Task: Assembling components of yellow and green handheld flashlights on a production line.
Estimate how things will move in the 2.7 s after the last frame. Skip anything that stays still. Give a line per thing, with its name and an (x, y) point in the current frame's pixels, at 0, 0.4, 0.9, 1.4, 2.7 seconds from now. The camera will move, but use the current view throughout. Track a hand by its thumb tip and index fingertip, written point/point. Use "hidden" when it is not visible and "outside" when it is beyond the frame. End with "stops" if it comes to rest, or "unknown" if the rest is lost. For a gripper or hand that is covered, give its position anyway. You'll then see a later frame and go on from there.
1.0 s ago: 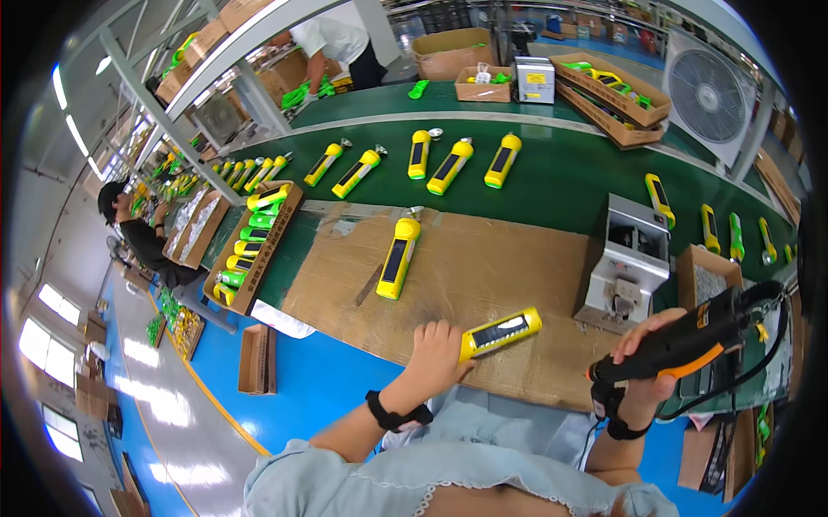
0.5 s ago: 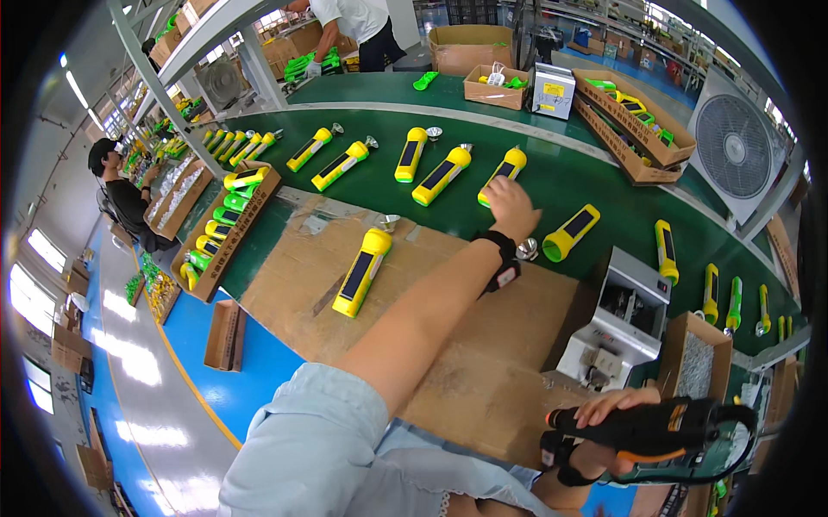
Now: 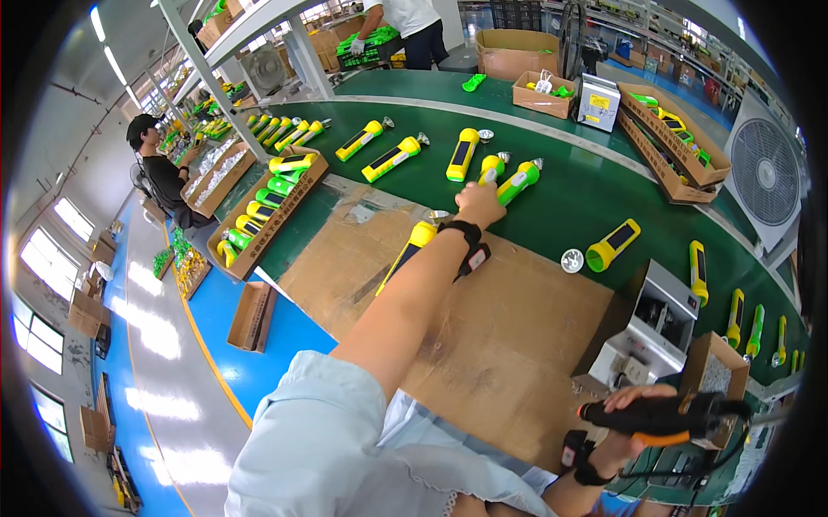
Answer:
black and orange electric screwdriver: (657, 416) (660, 420) (693, 433) (707, 360) (618, 457)
yellow and green flashlight: (486, 180) (449, 281) (490, 420) (521, 431) (517, 424)
yellow and green flashlight: (515, 185) (497, 290) (439, 286) stops
left hand: (502, 212)/(490, 191) (474, 302)/(467, 276) (471, 435)/(508, 397) (537, 429)/(551, 402) (537, 437)/(548, 407)
right hand: (630, 453)/(653, 390) (643, 451)/(661, 389) (678, 433)/(702, 398) (691, 343)/(694, 342) (579, 472)/(608, 433)

